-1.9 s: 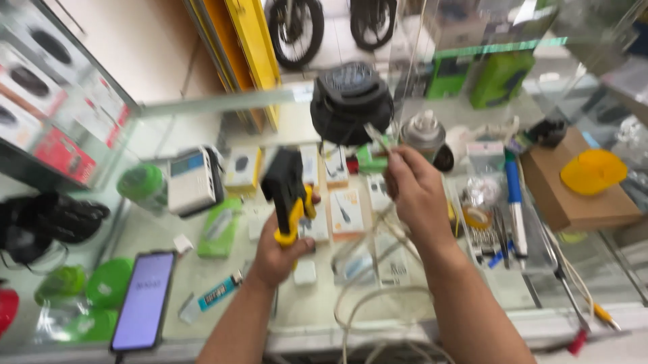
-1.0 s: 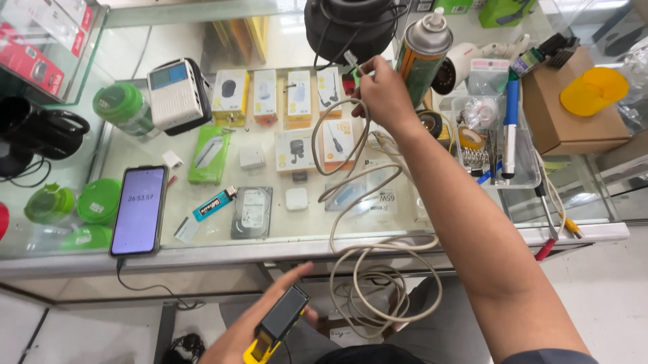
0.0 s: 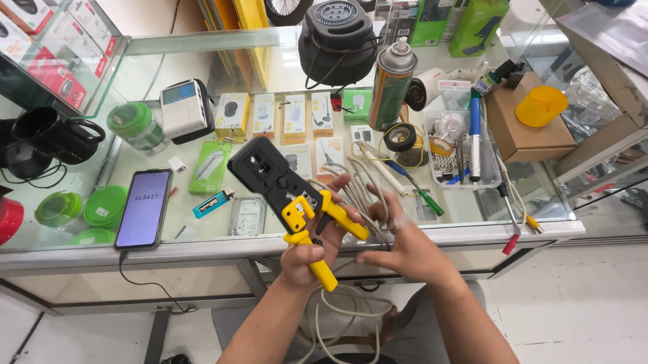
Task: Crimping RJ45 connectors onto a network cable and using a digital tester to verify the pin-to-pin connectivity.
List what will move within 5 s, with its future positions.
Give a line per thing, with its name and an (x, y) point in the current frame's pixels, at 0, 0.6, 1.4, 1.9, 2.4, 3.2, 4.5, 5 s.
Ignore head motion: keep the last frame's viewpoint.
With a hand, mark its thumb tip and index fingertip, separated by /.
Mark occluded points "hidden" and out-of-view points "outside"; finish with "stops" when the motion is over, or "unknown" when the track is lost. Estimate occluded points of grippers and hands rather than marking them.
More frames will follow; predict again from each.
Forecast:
black and yellow crimping tool: (291, 205) (226, 257) (268, 205) (266, 212) (246, 236) (264, 235) (299, 162) (302, 163)
grey network cable: (354, 253) (327, 160) (309, 160) (309, 164) (298, 153) (299, 148) (311, 151) (314, 157)
left hand: (325, 258)/(333, 198) (247, 310)/(272, 247) (284, 247)/(299, 207) (281, 254)/(298, 215) (258, 276)/(275, 232) (269, 276)/(293, 243) (267, 174)/(264, 119) (262, 178)/(270, 118)
right hand: (356, 262)/(367, 185) (351, 120)/(349, 136) (386, 123)/(381, 125) (345, 227)/(334, 224) (294, 187)/(291, 192) (297, 196)/(289, 191) (342, 150)/(337, 158) (351, 158)/(343, 161)

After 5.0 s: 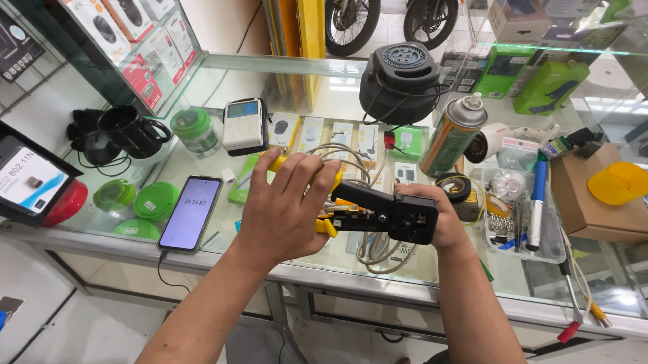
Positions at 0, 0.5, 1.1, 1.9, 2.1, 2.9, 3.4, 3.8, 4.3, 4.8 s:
black and yellow crimping tool: (359, 207) (357, 207) (355, 211) (356, 212) (355, 211) (358, 195) (358, 195) (356, 195) (361, 189) (342, 176)
grey network cable: (364, 197) (365, 199) (365, 199) (364, 198) (365, 200) (375, 217) (374, 218) (372, 218) (377, 214) (366, 221)
left hand: (314, 213)/(339, 160) (314, 215)/(333, 161) (312, 217)/(332, 166) (312, 217)/(332, 167) (313, 218)/(334, 167) (327, 219)/(341, 153) (335, 214)/(330, 182) (333, 214)/(324, 186) (330, 210)/(341, 155) (336, 212)/(338, 209)
right hand: (406, 208)/(397, 210) (404, 212)/(395, 216) (407, 209)/(398, 211) (411, 213)/(402, 210) (409, 211)/(400, 212) (405, 196)/(404, 202) (408, 195)/(399, 198) (406, 196)/(397, 199) (411, 187)/(400, 194) (397, 199)/(373, 198)

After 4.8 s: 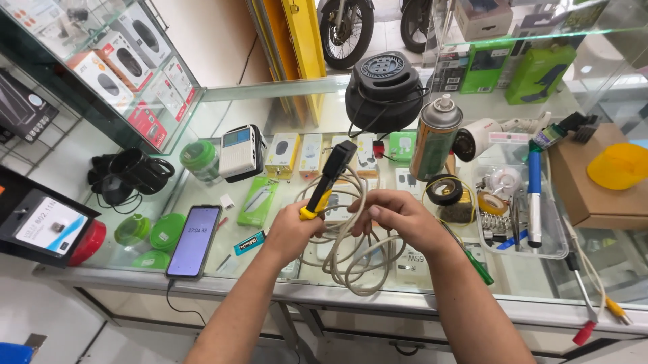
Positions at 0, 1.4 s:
black and yellow crimping tool: (323, 190) (298, 191)
right hand: (368, 209)/(348, 210) (412, 175)/(390, 170)

